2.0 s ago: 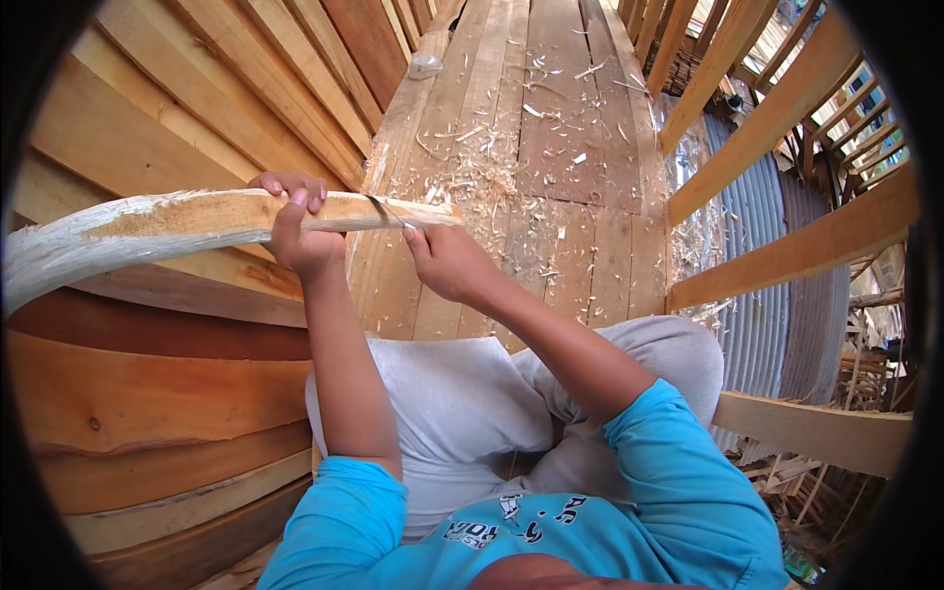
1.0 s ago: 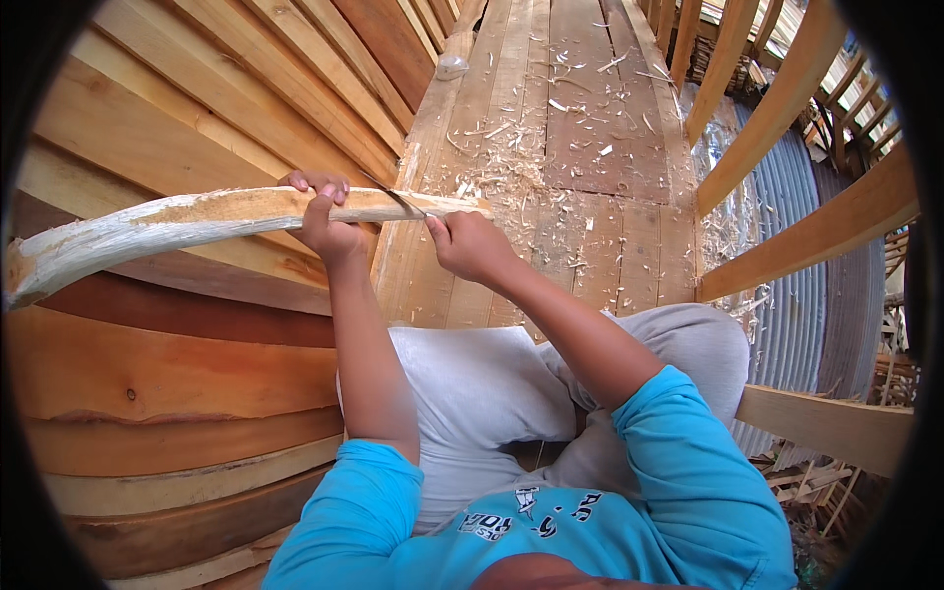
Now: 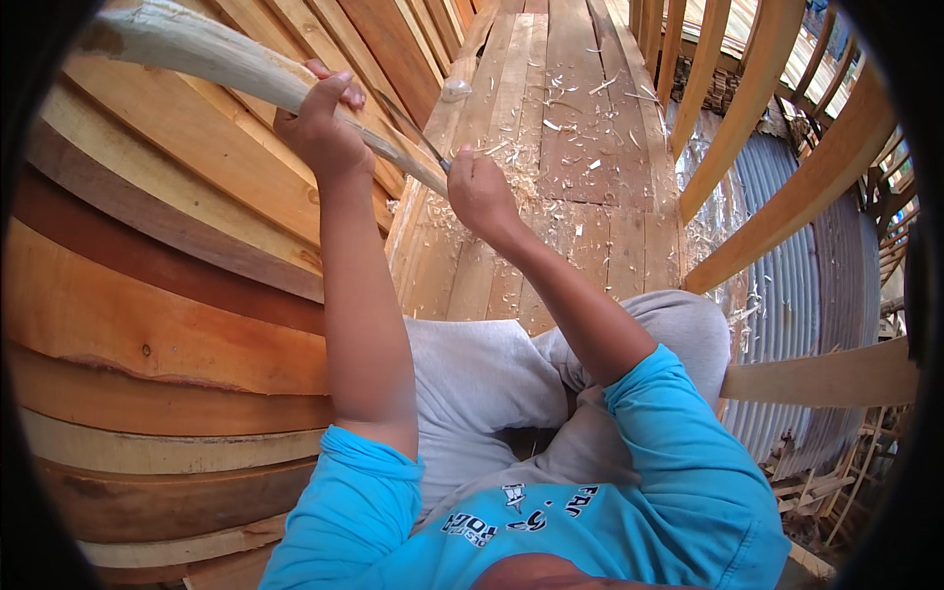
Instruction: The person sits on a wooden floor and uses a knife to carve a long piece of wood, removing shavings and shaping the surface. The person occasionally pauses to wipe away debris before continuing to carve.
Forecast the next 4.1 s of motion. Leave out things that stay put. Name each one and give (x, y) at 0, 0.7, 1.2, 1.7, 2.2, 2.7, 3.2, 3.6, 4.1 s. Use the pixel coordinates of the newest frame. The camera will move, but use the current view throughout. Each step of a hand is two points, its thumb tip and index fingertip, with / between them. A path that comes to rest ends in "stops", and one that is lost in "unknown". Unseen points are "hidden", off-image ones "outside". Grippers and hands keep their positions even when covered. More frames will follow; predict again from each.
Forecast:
long pale wooden stick: (302, 93) (427, 77) (367, 73) (376, 78) (412, 52) (448, 79) (471, 105) (492, 98) (424, 83)
carving knife: (443, 162) (522, 214) (471, 165) (474, 165) (488, 156) (497, 149) (496, 146) (511, 174) (474, 151)
left hand: (344, 72)/(326, 75) (429, 43)/(416, 23) (352, 59)/(347, 42) (366, 70)/(372, 39) outside outside (484, 14)/(469, 13) (505, 11)/(489, 8) (428, 13)/(408, 16)
right hand: (462, 148)/(460, 189) (519, 215)/(523, 219) (486, 162)/(478, 183) (490, 160)/(483, 185) (507, 148)/(497, 170) (516, 141)/(507, 169) (515, 138)/(507, 171) (520, 176)/(514, 195) (493, 147)/(484, 167)

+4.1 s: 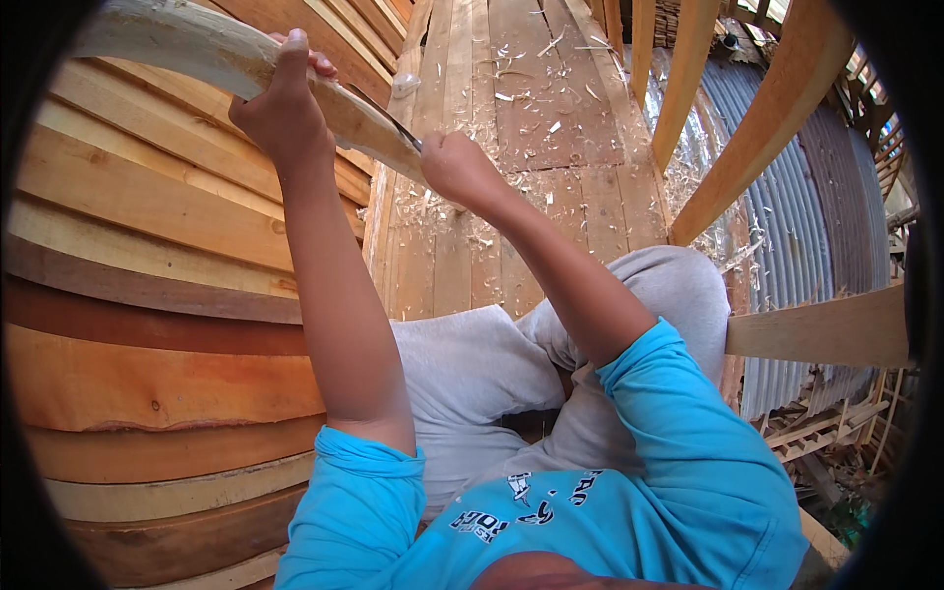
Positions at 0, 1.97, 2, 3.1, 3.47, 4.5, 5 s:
long pale wooden stick: (325, 100) (320, 107) (319, 106) (256, 134) (266, 125) (236, 178) (248, 226)
carving knife: (417, 145) (459, 162) (465, 170) (407, 165) (449, 175) (407, 182) (411, 202)
left hand: (307, 33)/(290, 42) (289, 53)/(278, 60) (295, 48)/(284, 54) (253, 85)/(249, 92) (278, 74)/(261, 85) (230, 134)/(221, 145) (203, 211)/(210, 218)
right hand: (433, 137)/(433, 158) (457, 157)/(455, 180) (472, 163)/(468, 185) (423, 155)/(431, 180) (457, 169)/(463, 180) (419, 168)/(430, 198) (424, 190)/(437, 212)

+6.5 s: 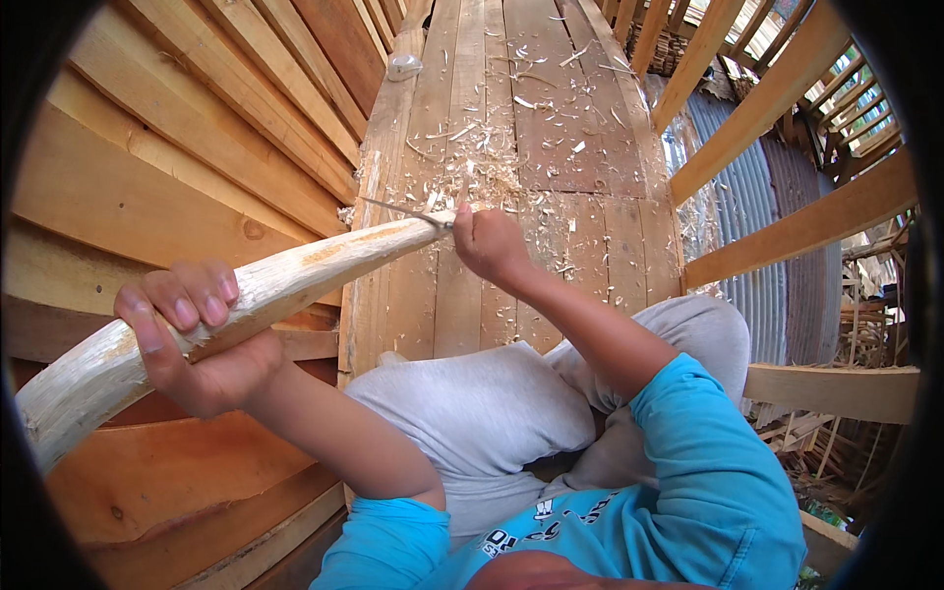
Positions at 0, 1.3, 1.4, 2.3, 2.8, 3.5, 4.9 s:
long pale wooden stick: (265, 289) (256, 275) (265, 268) (346, 244) (335, 247) (330, 263) (273, 306)
carving knife: (438, 223) (509, 188) (501, 194) (470, 181) (471, 162) (484, 176) (488, 210)
left hand: (135, 324)/(153, 317) (188, 236)/(152, 241) (207, 224)/(169, 227) (290, 256)/(256, 253) (271, 281)/(238, 278) (272, 317)/(233, 314) (211, 308)/(185, 299)
right hand: (460, 210)/(474, 244) (512, 191)/(511, 212) (505, 195)/(502, 215) (473, 186)/(498, 206) (474, 163)/(508, 194) (486, 174)/(522, 198) (459, 238)/(453, 214)

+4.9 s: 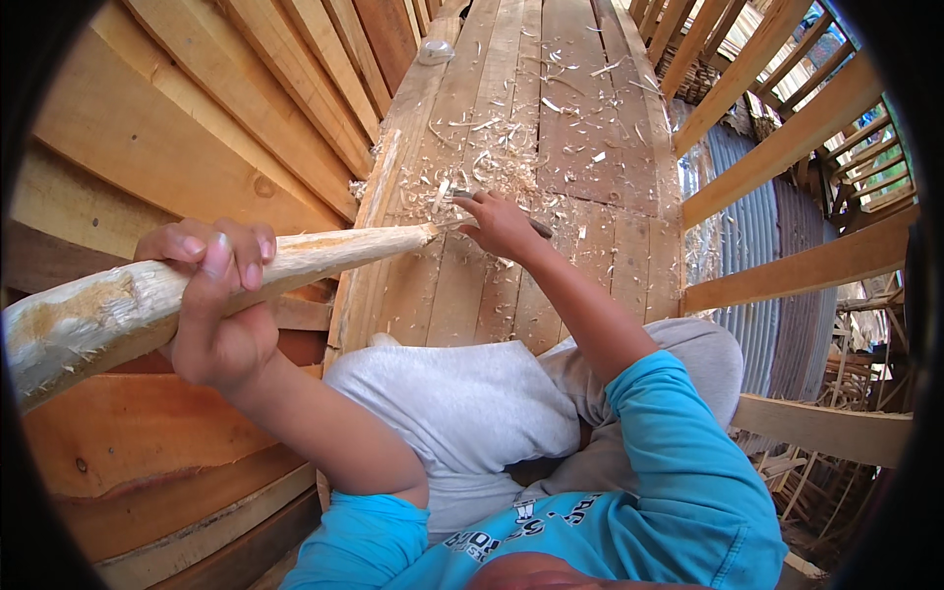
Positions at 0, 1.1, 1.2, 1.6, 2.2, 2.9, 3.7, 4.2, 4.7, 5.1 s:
long pale wooden stick: (277, 263) (282, 271) (286, 268) (292, 256) (269, 257) (283, 214) (433, 201) (448, 227) stops
left hand: (210, 257)/(185, 243) (221, 257)/(195, 239) (225, 252)/(202, 234) (249, 238)/(229, 213) (240, 230)/(220, 209) (334, 170)/(278, 111) (314, 488)/(295, 465) (344, 546)/(346, 517) (351, 536)/(335, 509) (327, 470)/(363, 468)
right hand: (463, 230)/(461, 205) (519, 188)/(528, 158) (515, 191)/(523, 156) (511, 194)/(512, 192) (446, 106)/(455, 101) (377, 295)/(376, 227) (389, 164)/(418, 148) (390, 167)/(410, 155) (397, 159)/(421, 141) (391, 164)/(416, 144)

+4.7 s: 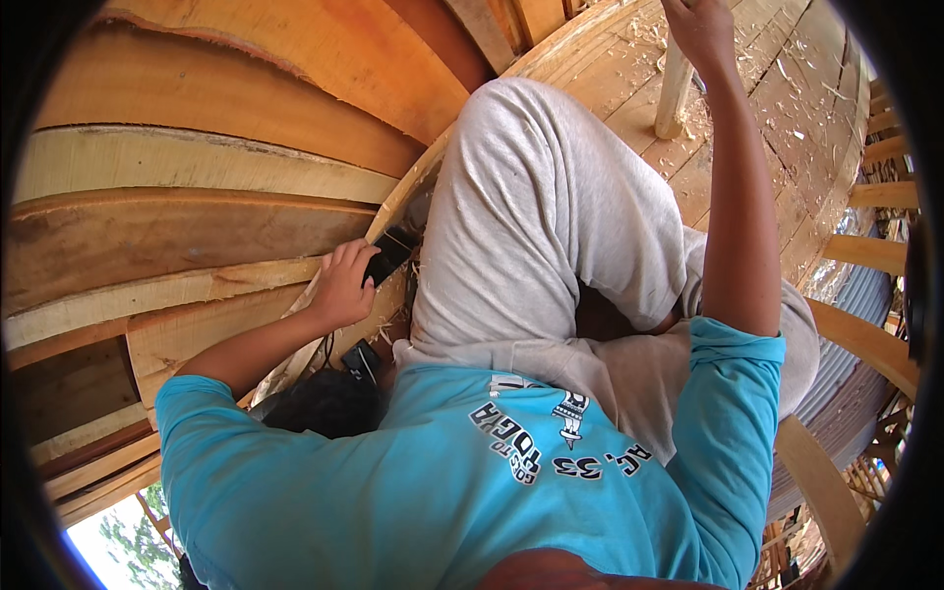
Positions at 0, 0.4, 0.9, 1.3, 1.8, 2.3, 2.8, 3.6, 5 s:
long pale wooden stick: (680, 52) (674, 47) (672, 51) (673, 49) (674, 17) outside outside outside outside
left hand: (370, 283)/(375, 248) (412, 184)/(440, 214) (420, 249)/(419, 268) (379, 232)/(398, 241) (417, 249)/(437, 254) (441, 214)/(456, 225) (420, 206)/(437, 167) (445, 147)/(475, 179) (415, 293)/(423, 272)

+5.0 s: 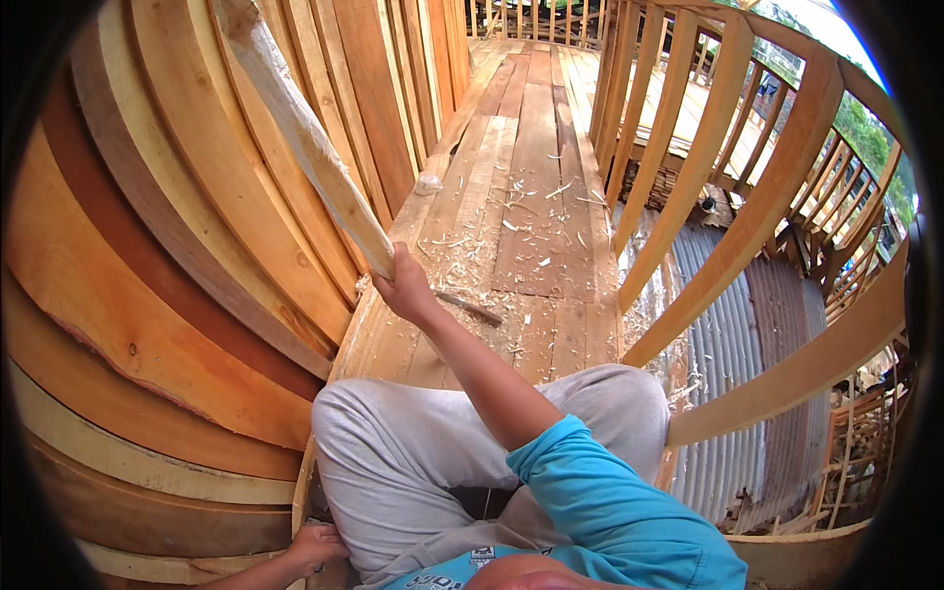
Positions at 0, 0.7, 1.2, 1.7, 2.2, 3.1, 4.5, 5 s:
long pale wooden stick: (369, 239) (377, 243) stops
left hand: (350, 552)/(348, 537) (333, 545)/(334, 540) (308, 478)/(309, 486) (324, 450)/(341, 390) (350, 448)/(361, 416) (318, 434)/(307, 395) (278, 387)/(302, 372) (309, 435)/(330, 428)

